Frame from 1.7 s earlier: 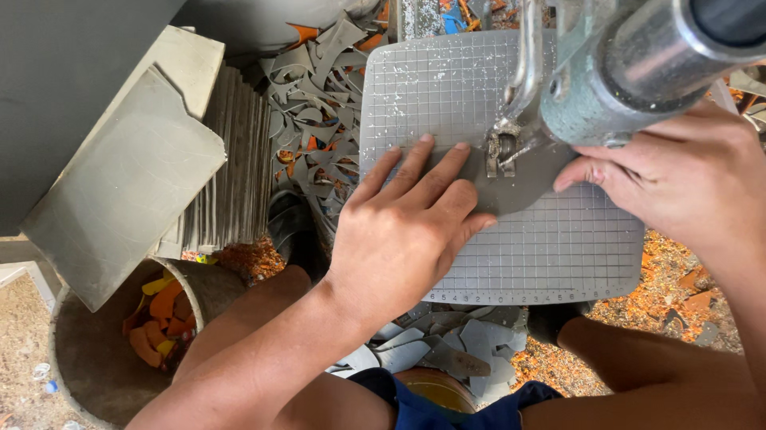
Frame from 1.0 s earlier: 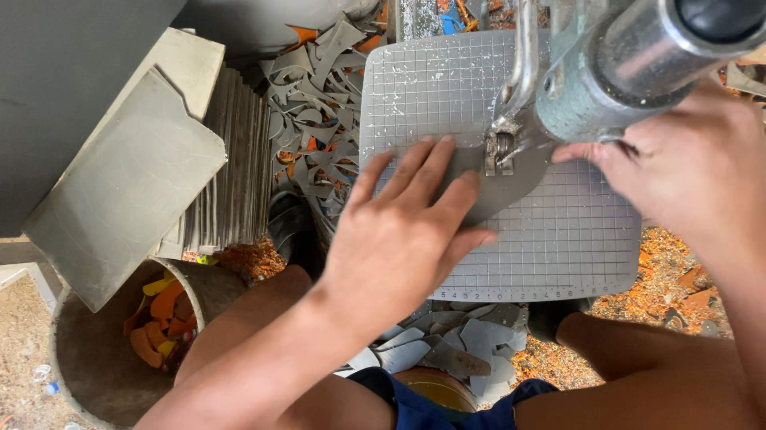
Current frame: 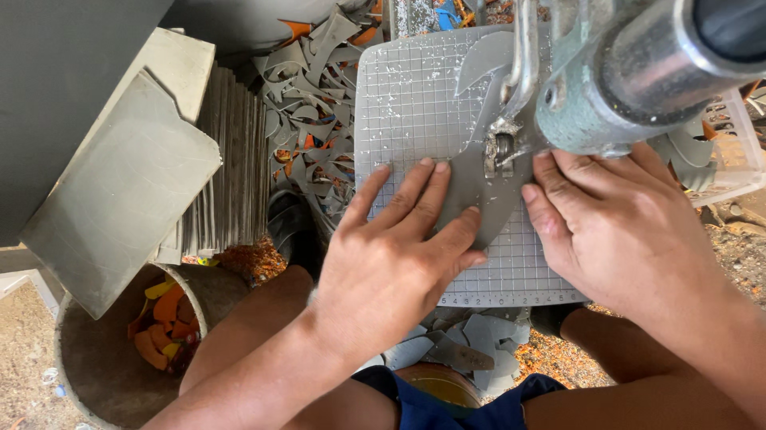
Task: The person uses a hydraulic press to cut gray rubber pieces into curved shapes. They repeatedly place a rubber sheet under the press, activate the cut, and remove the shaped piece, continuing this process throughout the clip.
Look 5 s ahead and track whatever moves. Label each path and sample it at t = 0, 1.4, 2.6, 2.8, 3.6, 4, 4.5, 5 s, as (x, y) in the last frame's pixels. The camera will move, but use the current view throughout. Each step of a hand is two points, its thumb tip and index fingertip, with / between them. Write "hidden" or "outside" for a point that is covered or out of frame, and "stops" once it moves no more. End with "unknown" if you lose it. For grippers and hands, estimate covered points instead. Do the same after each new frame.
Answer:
gray rubber piece: (491, 191) (491, 176) (480, 141) (477, 134) (470, 122) (468, 118) (460, 107) (474, 23)
left hand: (481, 262)/(469, 216) (450, 236)/(461, 183) (445, 228)/(452, 173) (444, 225)/(452, 170) (439, 225)/(448, 167) (437, 216)/(448, 163) (440, 206)/(452, 148) (429, 169)/(439, 160)
right hand: (529, 196)/(544, 163) (493, 250)/(528, 227) (535, 207)/(542, 186) (537, 201)/(541, 180) (554, 172)/(542, 161) (552, 161)/(543, 157) (560, 159)/(539, 148) (582, 84)/(586, 54)

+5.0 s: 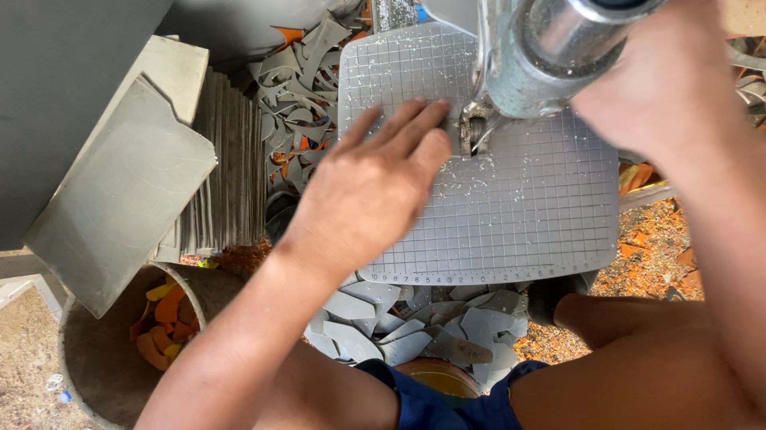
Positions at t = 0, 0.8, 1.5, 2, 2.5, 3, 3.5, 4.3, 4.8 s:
gray rubber piece: (455, 12) (426, 212) (408, 334) (476, 221) (469, 188) (475, 186) (481, 181) (504, 175) (512, 167)
left hand: (416, 152)/(426, 144) (310, 160)/(290, 139) (318, 172)/(302, 148) (386, 223)/(376, 186) (411, 215)/(418, 174) (426, 205)/(431, 163) (434, 198)/(434, 157) (460, 215)/(451, 174) (474, 204)/(461, 169)
right hand: (560, 66)/(562, 37) (468, 291)/(464, 278) (467, 345)/(435, 317) (550, 226)/(565, 197) (540, 247)/(529, 224) (532, 254)/(532, 226) (539, 237)/(540, 216) (568, 178)/(582, 143) (569, 145)/(585, 106)

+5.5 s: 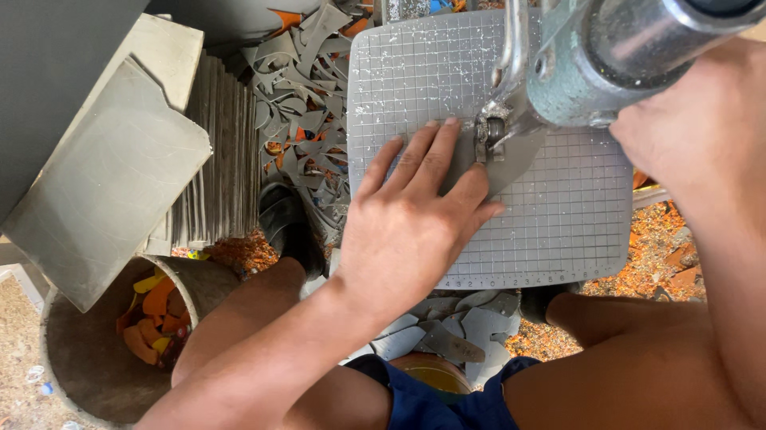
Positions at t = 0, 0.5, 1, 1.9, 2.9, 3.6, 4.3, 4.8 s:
gray rubber piece: (510, 161) (469, 182) (480, 177) (481, 162) (474, 143) (473, 138) (468, 129) (464, 117)
left hand: (494, 213)/(471, 177) (413, 237)/(428, 203) (442, 245)/(430, 217) (484, 234)/(461, 207) (483, 242)/(458, 180) (448, 233)/(457, 169) (449, 235)/(455, 171) (451, 234)/(455, 165)
right hand: (566, 106)/(572, 86) (501, 229)/(523, 163) (520, 197)/(530, 144) (524, 156)/(532, 132) (498, 231)/(516, 188) (495, 216)/(526, 184) (507, 196)/(533, 172) (517, 178)/(535, 164)

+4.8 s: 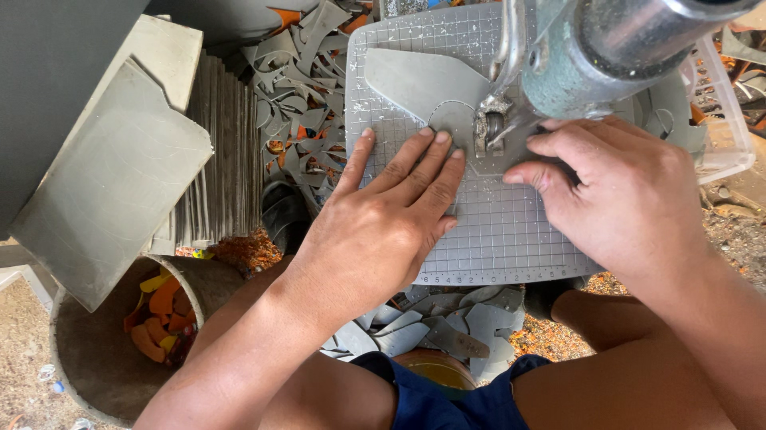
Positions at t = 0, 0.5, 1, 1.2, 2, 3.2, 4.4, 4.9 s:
gray rubber piece: (464, 107) (461, 99) (459, 91) (457, 88) (465, 20) hidden hidden hidden
gray rubber piece: hidden hidden hidden hidden hidden hidden (520, 203) (511, 179)
left hand: (451, 225)/(455, 155) (451, 219)/(456, 148) (451, 210)/(453, 137) (452, 209)/(452, 136) (400, 137)/(455, 68) (280, 157)/(253, 102) (451, 269)/(452, 221) (460, 240)/(455, 201)
right hand: (518, 168)/(536, 154) (524, 155)/(543, 131) (521, 140)/(535, 119) (519, 136)/(534, 119) (532, 69)/(544, 54) (468, 261)/(470, 247) (567, 240)/(568, 183) (563, 197)/(567, 145)

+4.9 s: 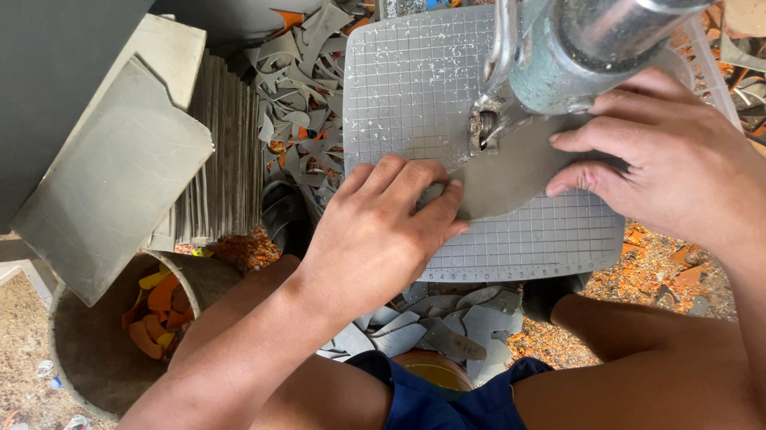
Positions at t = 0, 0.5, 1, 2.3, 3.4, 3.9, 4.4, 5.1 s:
gray rubber piece: (509, 173) (502, 174) (492, 177) (486, 164) (492, 168) (490, 168) (491, 167) (486, 162)
left hand: (457, 232)/(453, 193) (457, 233)/(450, 191) (431, 206)/(429, 163) (422, 124)/(402, 83) (473, 213)/(437, 133) (475, 196)/(438, 115) (457, 165)/(448, 94) (490, 217)/(452, 173)
right hand: (560, 193)/(564, 141) (557, 191)/(560, 140) (543, 198)/(557, 156) (481, 202)/(535, 157) (516, 242)/(528, 197) (486, 239)/(518, 200) (466, 234)/(501, 195) (522, 197)/(528, 142)

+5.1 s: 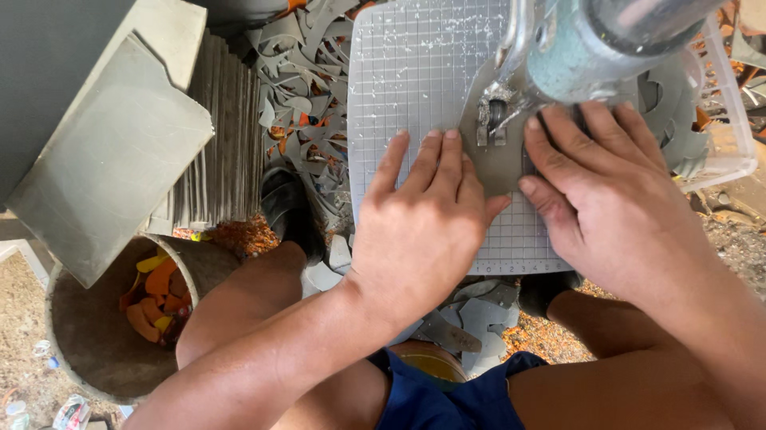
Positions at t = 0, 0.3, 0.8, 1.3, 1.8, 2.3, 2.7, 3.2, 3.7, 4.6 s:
gray rubber piece: (493, 149) (493, 132) (494, 116) (492, 108) (491, 93) (488, 81) (487, 75) (487, 71) hidden hidden
left hand: (496, 205)/(459, 160) (484, 194)/(455, 146) (480, 187)/(455, 135) (471, 178)/(454, 124) (469, 159)/(461, 110) (466, 147)/(461, 96) (466, 137)/(464, 87) (466, 124)/(463, 79) (402, 64)/outside (307, 125)/(304, 108)
right hand: (529, 186)/(537, 130) (519, 183)/(534, 126) (518, 180)/(535, 128) (516, 180)/(530, 125) (520, 180)/(534, 123) (518, 181)/(532, 123) (520, 177)/(532, 125) (518, 171)/(531, 120) (664, 62)/(667, 39) (454, 286)/(452, 281)

